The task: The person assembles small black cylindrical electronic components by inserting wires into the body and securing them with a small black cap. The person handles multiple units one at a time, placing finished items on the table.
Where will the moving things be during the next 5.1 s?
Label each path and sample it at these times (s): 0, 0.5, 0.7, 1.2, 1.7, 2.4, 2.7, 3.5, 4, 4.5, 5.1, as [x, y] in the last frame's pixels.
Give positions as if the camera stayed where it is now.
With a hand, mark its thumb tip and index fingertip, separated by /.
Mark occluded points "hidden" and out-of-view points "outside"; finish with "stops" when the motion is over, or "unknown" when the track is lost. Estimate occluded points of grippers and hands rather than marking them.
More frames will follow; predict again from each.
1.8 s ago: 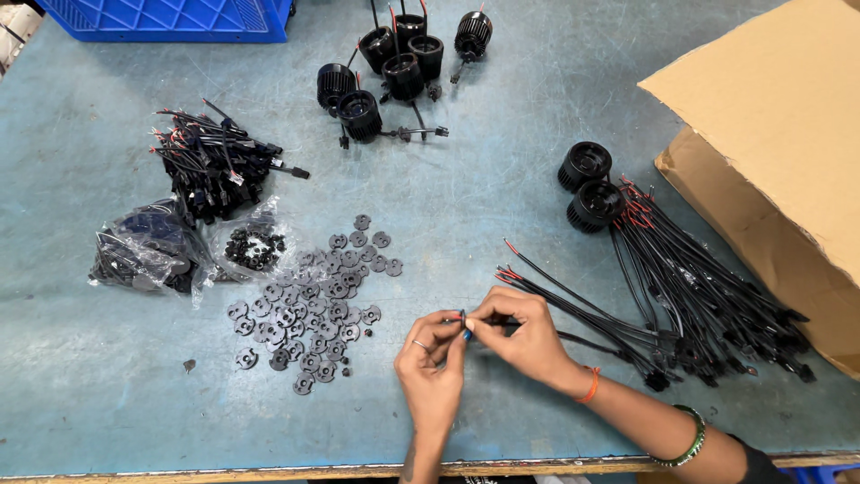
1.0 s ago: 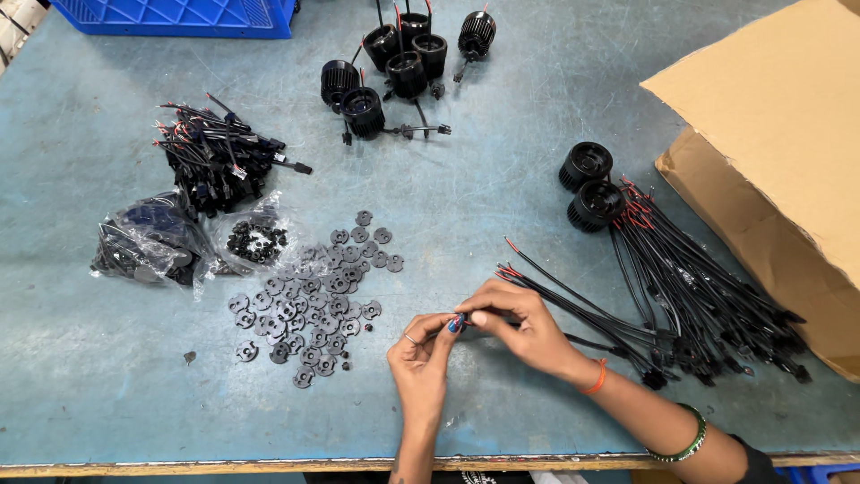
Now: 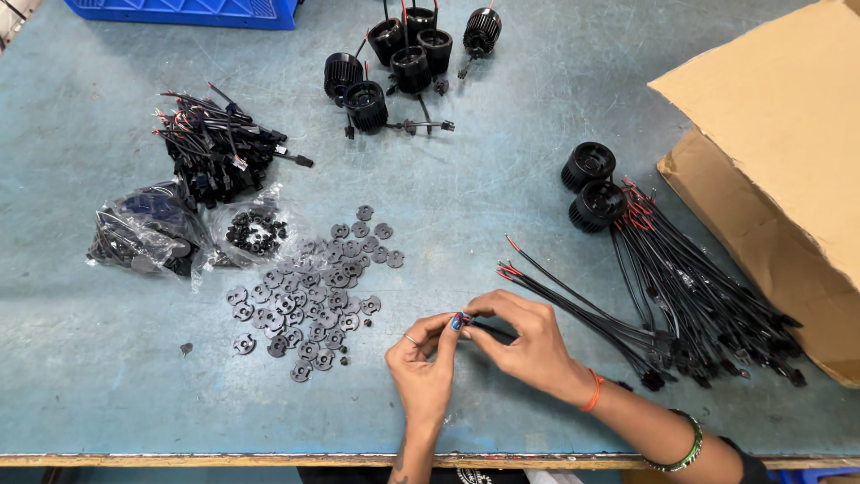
black cable with red leads and connector: [540, 351] [532, 350] [515, 341] [477, 324] [505, 318] [544, 324] [546, 320] [549, 311] [548, 312] [548, 313] [529, 306]
flat black notched cap: [468, 321] [467, 329] [471, 331] [496, 326] hidden hidden hidden [579, 298] [579, 294] [577, 295] [556, 283]
small black rubber grommet: [368, 323] [368, 323] [368, 323] [368, 323] [368, 323] [406, 319] [422, 317] [471, 320] [473, 321] [478, 325] [471, 324]
left hand: [454, 324]/[455, 315] [441, 323]/[444, 321] [425, 320]/[427, 319] [379, 328]/[379, 323] [421, 325]/[422, 316] [371, 336]/[362, 324] [414, 327]/[409, 313] [462, 331]/[462, 314] [465, 332]/[466, 314] [471, 334]/[472, 318] [466, 332]/[464, 320]
right hand: [467, 331]/[470, 311] [470, 341]/[475, 326] [476, 344]/[479, 327] [496, 337]/[501, 320] [489, 338]/[486, 309] [482, 325]/[472, 314] [482, 326]/[473, 316] [498, 324]/[498, 310] [499, 326]/[496, 313] [495, 328]/[493, 320] [501, 326]/[481, 312]

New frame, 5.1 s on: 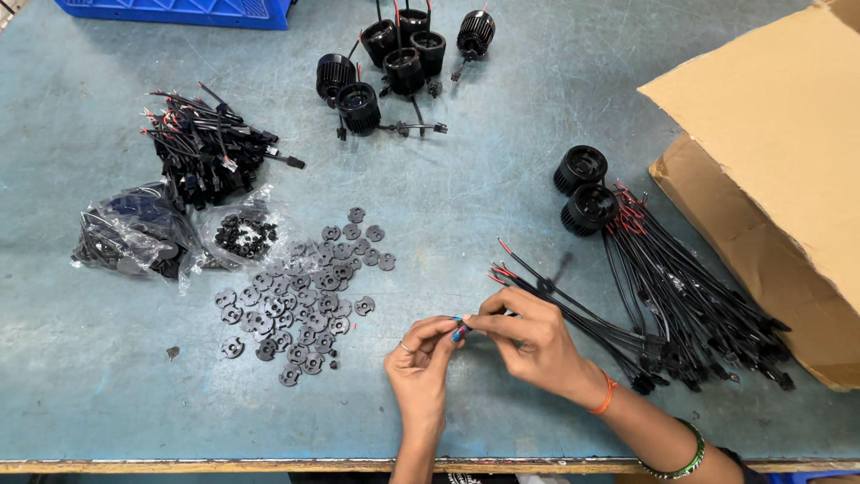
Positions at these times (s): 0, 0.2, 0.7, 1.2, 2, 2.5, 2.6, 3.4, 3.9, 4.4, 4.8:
black cable with red leads and connector: [517, 309] [508, 315] [527, 325] [521, 338] [448, 334] [476, 319] [496, 338] [527, 341] [534, 339] stops
flat black notched cap: [544, 286] [539, 288] hidden hidden hidden hidden hidden hidden [573, 351] [570, 352] [568, 346]
small black rubber grommet: [460, 327] [461, 328] [461, 329] [462, 337] [477, 337] hidden hidden hidden hidden hidden hidden
flat black notched cap: [364, 305] [364, 305] [364, 305] [364, 305] [364, 305] [364, 305] [364, 305] [369, 309] [438, 313] [448, 321] [446, 320]
left hand: [454, 335]/[452, 323] [455, 335]/[454, 323] [449, 331]/[456, 324] [439, 333]/[445, 333] [339, 323]/[344, 320] [386, 316]/[395, 313] [411, 314]/[418, 309] [370, 315]/[353, 306] [434, 320]/[430, 310] [449, 324]/[445, 319] [450, 323]/[445, 320]
right hand: [488, 329]/[469, 315] [481, 333]/[469, 309] [471, 337]/[471, 322] [468, 344]/[473, 329] [474, 345]/[477, 332] [463, 350]/[458, 306] [461, 348]/[450, 311] [478, 325]/[466, 313] [479, 322]/[473, 311] [471, 328]/[470, 317] [469, 325]/[468, 315]

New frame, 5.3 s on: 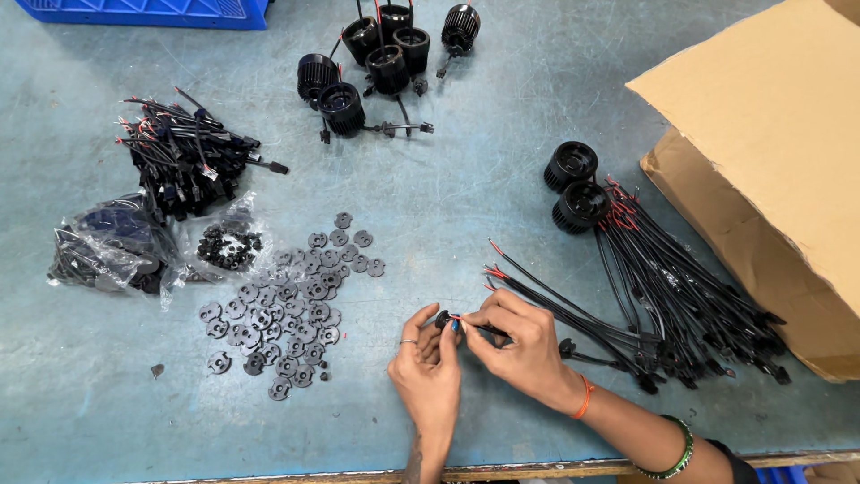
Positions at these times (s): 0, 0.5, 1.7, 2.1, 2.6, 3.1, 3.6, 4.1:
black cable with red leads and connector: [535, 343] [533, 343] [534, 345] [533, 346] [534, 348] [524, 354] [512, 371] [514, 364]
flat black notched cap: [567, 348] [565, 347] [566, 357] [566, 355] [566, 356] [559, 358] [546, 391] hidden
left hand: [450, 328]/[434, 307] [448, 330]/[434, 303] [457, 330]/[425, 295] [441, 339]/[417, 301] [441, 330]/[443, 326] [434, 330]/[434, 330] [423, 327]/[425, 327] [440, 331]/[425, 316]
right hand: [468, 327]/[467, 317] [466, 327]/[466, 319] [463, 329]/[460, 301] [464, 335]/[451, 319] [456, 341]/[460, 316] [459, 344]/[464, 328] [474, 318]/[452, 313] [459, 344]/[456, 334]

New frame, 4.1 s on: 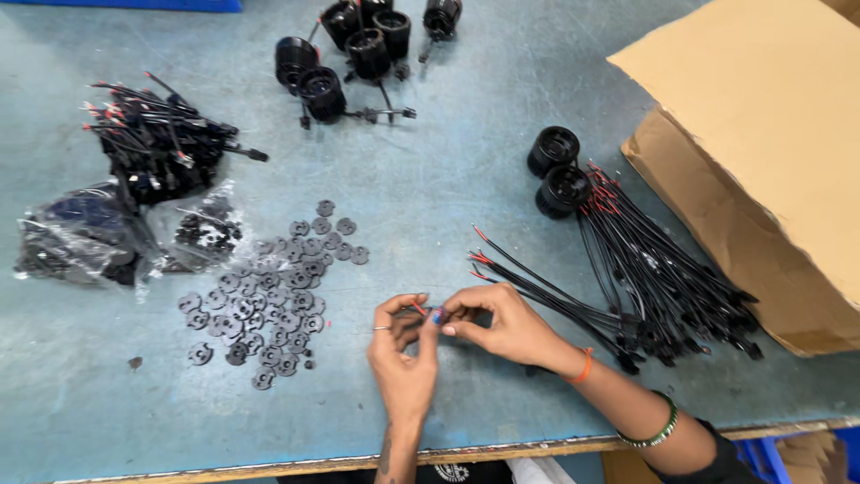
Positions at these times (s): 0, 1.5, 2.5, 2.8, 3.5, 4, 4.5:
black cable with red leads and connector: [500, 347] [519, 330] [508, 341] [505, 336] [507, 325] [479, 318] [474, 334]
black finned cylindrical housing: [563, 191] [582, 185] [394, 314] [390, 314] [386, 316] [385, 319] [374, 325]
flat black notched cap: hidden hidden hidden hidden [538, 314] [514, 314] [512, 334]
left hand: [426, 317]/[412, 302] [599, 214]/[588, 161] [359, 305]/[381, 276] [358, 307]/[377, 277] [360, 310]/[368, 278] [360, 312]/[368, 280] [360, 323]/[354, 285]
right hand: [446, 330]/[442, 319] [461, 316]/[454, 307] [436, 330]/[430, 317] [434, 330]/[427, 315] [439, 332]/[421, 309] [437, 340]/[403, 317] [421, 326]/[418, 314]

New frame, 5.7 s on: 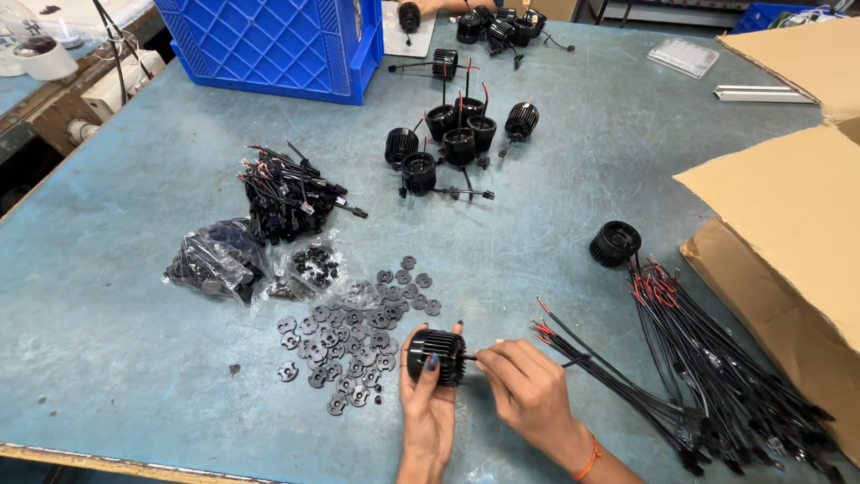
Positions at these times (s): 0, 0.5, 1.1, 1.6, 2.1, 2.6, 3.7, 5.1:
black cable with red leads and connector: [521, 367] [513, 363] [494, 361] [461, 357] [491, 331] [486, 352] [522, 153] [522, 153]
black cable with red leads and connector: [599, 359] [599, 359] [599, 359] [599, 359] [599, 359] [599, 359] [599, 359] [631, 337]
black finned cylindrical housing: [437, 358] [447, 359] [448, 360] [457, 361] [489, 373] [491, 369] [512, 159] [512, 159]
left hand: [435, 360]/[423, 327] [452, 365]/[435, 327] [454, 367]/[438, 329] [482, 378]/[443, 330] [499, 383]/[479, 333] [504, 384]/[470, 330] [480, 371]/[464, 342] [486, 377]/[473, 332]
right hand: [481, 365]/[481, 353] [478, 365]/[482, 353] [483, 365]/[486, 355] [496, 366]/[494, 354] [495, 360]/[497, 349] [503, 345]/[506, 333] [566, 233]/[584, 183] [576, 302]/[572, 288]

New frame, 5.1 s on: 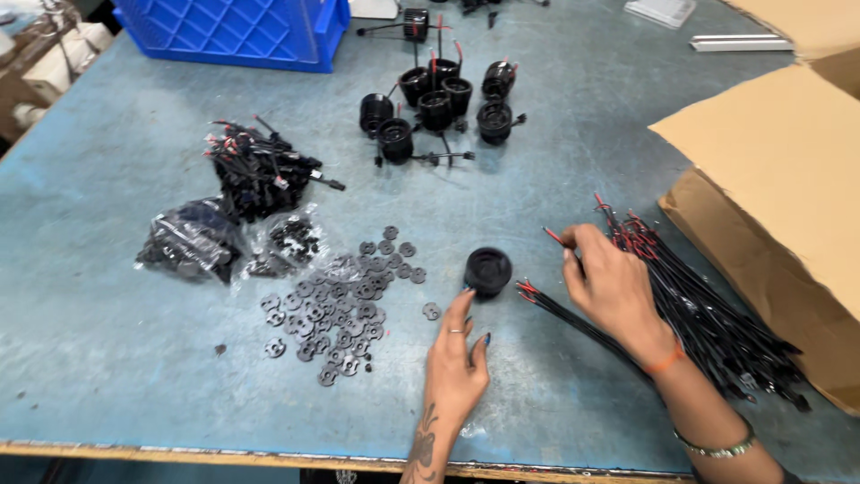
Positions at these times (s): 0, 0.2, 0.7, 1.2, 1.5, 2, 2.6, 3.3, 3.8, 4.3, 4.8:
black cable with red leads and connector: [618, 289] [564, 343] [563, 360] [564, 351] [565, 343] [563, 342] [565, 343] [561, 337] [557, 347] [558, 342] [539, 364]
flat black notched cap: [431, 311] [431, 312] [428, 314] [461, 307] [466, 312] [481, 314] [484, 317] hidden hidden hidden hidden
left hand: [479, 337]/[465, 294] [466, 335]/[461, 312] [436, 318]/[427, 301] [454, 312]/[454, 293] [465, 323]/[462, 296] [479, 325]/[465, 301] [481, 329]/[460, 297] [478, 325]/[457, 291] [469, 329]/[470, 320] [463, 320]/[464, 321] [459, 320]/[458, 315]
right hand: [565, 259]/[561, 246] [519, 314]/[500, 300] [480, 342]/[480, 338] [498, 319]/[497, 314] [499, 312]/[500, 306] [492, 319]/[495, 314] [490, 321]/[490, 316] [499, 319]/[493, 308] [487, 332]/[491, 313] [493, 329]/[492, 311] [490, 324]/[480, 316]

